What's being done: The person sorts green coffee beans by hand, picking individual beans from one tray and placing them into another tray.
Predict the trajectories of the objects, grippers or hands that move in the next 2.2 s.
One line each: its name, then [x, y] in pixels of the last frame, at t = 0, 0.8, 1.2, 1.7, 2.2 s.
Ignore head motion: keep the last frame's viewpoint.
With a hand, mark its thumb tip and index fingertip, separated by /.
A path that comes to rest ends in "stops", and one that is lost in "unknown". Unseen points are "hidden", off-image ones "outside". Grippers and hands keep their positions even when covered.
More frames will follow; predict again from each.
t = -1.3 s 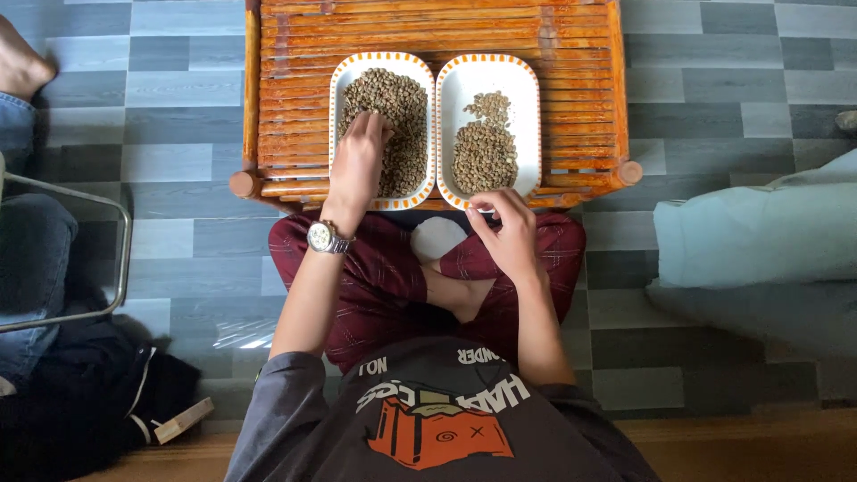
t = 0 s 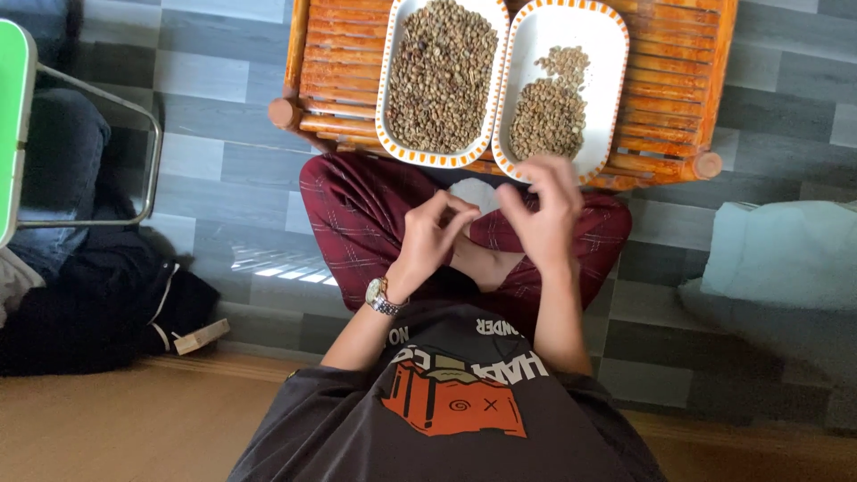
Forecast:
green coffee bean: [477, 212] [468, 218] [472, 212] [526, 185] [546, 184]
left hand: [479, 214]/[468, 214] [469, 216]/[463, 217] [467, 213]/[460, 218] [448, 166]/[438, 169] [390, 80]/[399, 67]
right hand: [502, 179]/[514, 169] [521, 169]/[524, 176] [463, 208]/[461, 208] [502, 165]/[506, 175] [524, 163]/[535, 169]

